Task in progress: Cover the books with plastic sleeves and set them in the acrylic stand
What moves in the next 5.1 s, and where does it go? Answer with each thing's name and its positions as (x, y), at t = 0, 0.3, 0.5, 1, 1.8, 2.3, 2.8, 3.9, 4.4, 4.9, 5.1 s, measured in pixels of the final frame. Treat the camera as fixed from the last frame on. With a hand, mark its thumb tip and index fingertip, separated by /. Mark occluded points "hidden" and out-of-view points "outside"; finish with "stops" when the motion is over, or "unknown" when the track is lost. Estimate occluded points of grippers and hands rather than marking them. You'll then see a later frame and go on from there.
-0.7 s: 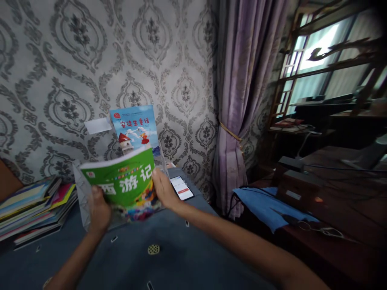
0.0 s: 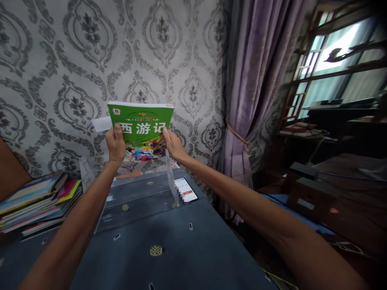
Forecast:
green Journey to the West book: (143, 135) (146, 141) (148, 146) (143, 151) (147, 151) stops
left hand: (116, 121)/(124, 135) (122, 131)/(129, 142) (128, 136)/(132, 146) (127, 152)/(122, 157) (130, 153)/(127, 152) (129, 154)/(127, 156) (126, 152)/(128, 156) (117, 167)/(120, 165) (43, 199)/(38, 194) (46, 200)/(43, 194) (42, 209)/(37, 203)
right hand: (162, 127)/(158, 137) (164, 131)/(162, 142) (165, 132)/(163, 142) (161, 138)/(158, 137) (165, 140)/(163, 137) (165, 141)/(163, 139) (166, 142)/(163, 141) (169, 156)/(169, 152) (167, 216)/(169, 218) (167, 222)/(170, 223) (167, 223)/(170, 224)

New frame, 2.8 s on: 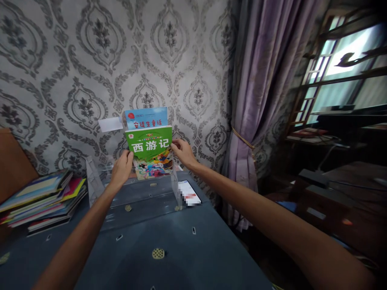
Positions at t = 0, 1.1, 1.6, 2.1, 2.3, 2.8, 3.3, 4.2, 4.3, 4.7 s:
green Journey to the West book: (151, 153) (161, 197) stops
blue little carp book: (34, 189) (34, 189) (34, 189) (34, 189) (30, 195) (24, 270) outside outside (119, 287) (124, 284)
left hand: (132, 153)/(133, 157) (122, 168)/(125, 166) (50, 196)/(45, 190) (52, 197)/(49, 191) (48, 206)/(44, 200) outside outside outside outside/(134, 289) outside/(135, 285)
right hand: (171, 144)/(168, 143) (174, 159)/(174, 154) (170, 219)/(172, 221) (170, 225)/(173, 226) (171, 226)/(173, 227) (172, 227)/(172, 226) (173, 228)/(172, 226) (162, 271)/(152, 267) (161, 272)/(151, 269) (162, 273)/(153, 272)

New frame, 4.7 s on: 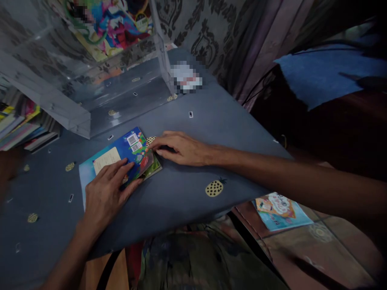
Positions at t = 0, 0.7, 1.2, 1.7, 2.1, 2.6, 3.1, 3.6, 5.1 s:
right hand: (157, 152)/(148, 153) (165, 160)/(161, 166) (164, 164)/(161, 169) (166, 169)/(164, 170) (166, 169)/(166, 169) (168, 168)/(163, 169) (168, 167)/(162, 169) (169, 167)/(162, 168) (168, 169)/(156, 167)

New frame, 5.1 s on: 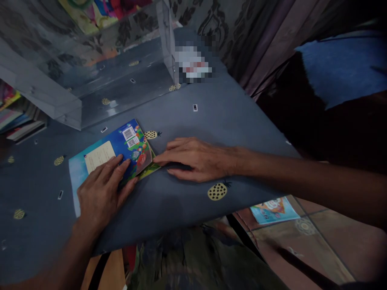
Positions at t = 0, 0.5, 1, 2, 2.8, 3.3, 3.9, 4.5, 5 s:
blue little carp book: (112, 162) (112, 162) (112, 162) (109, 163) (108, 167) (109, 171) (135, 204) (160, 203) (161, 203)
left hand: (133, 176)/(133, 158) (134, 175)/(132, 159) (134, 175)/(133, 158) (143, 182)/(153, 168) (98, 190)/(93, 166) (89, 176)/(88, 156) (103, 243)/(110, 221) (141, 214)/(143, 192) (155, 164)/(161, 145)
right hand: (168, 169)/(154, 166) (167, 171)/(157, 174) (165, 175)/(162, 176) (165, 170)/(159, 168) (162, 170)/(155, 169) (153, 185)/(156, 168) (158, 158)/(160, 142) (155, 154)/(156, 140) (160, 152)/(159, 142)

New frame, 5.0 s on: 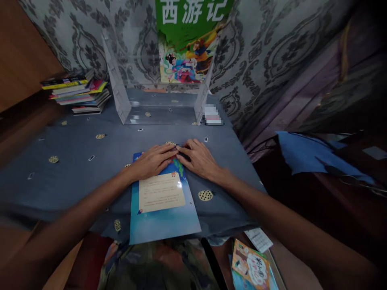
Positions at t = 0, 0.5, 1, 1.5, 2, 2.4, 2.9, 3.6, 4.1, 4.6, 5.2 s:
blue little carp book: (162, 192) (162, 193) (161, 192) (161, 193) (161, 185) (152, 130) (155, 120) (145, 172) (147, 167) (146, 160) (145, 156)
left hand: (171, 161)/(179, 152) (174, 158)/(181, 153) (172, 159)/(175, 154) (123, 215)/(142, 199) (126, 191)/(140, 175) (137, 130)/(138, 133) (145, 123)/(145, 121) (141, 161)/(143, 156) (172, 155)/(182, 148) (168, 144)/(175, 141) (140, 182)/(160, 169)
right hand: (177, 155)/(177, 150) (177, 156)/(175, 144) (178, 157)/(172, 146) (181, 164)/(170, 150) (180, 167)/(170, 150) (172, 148)/(171, 148) (172, 144)/(173, 148) (144, 197)/(142, 204) (137, 208)/(135, 201) (143, 185)/(141, 189) (151, 172)/(152, 181)

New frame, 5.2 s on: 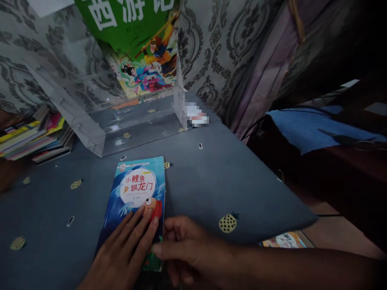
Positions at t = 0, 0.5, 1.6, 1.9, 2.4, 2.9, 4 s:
left hand: (139, 245)/(159, 221) (158, 251)/(159, 224) (133, 176)/(131, 164) (133, 177)/(129, 165) (134, 176)/(136, 164) (160, 175)/(165, 164) (164, 193)/(167, 175)
right hand: (146, 250)/(154, 246) (159, 192)/(157, 185) (160, 183)/(156, 165) (160, 180)/(158, 165) (171, 159)/(160, 151) (172, 159)/(160, 154) (169, 167)/(161, 161)

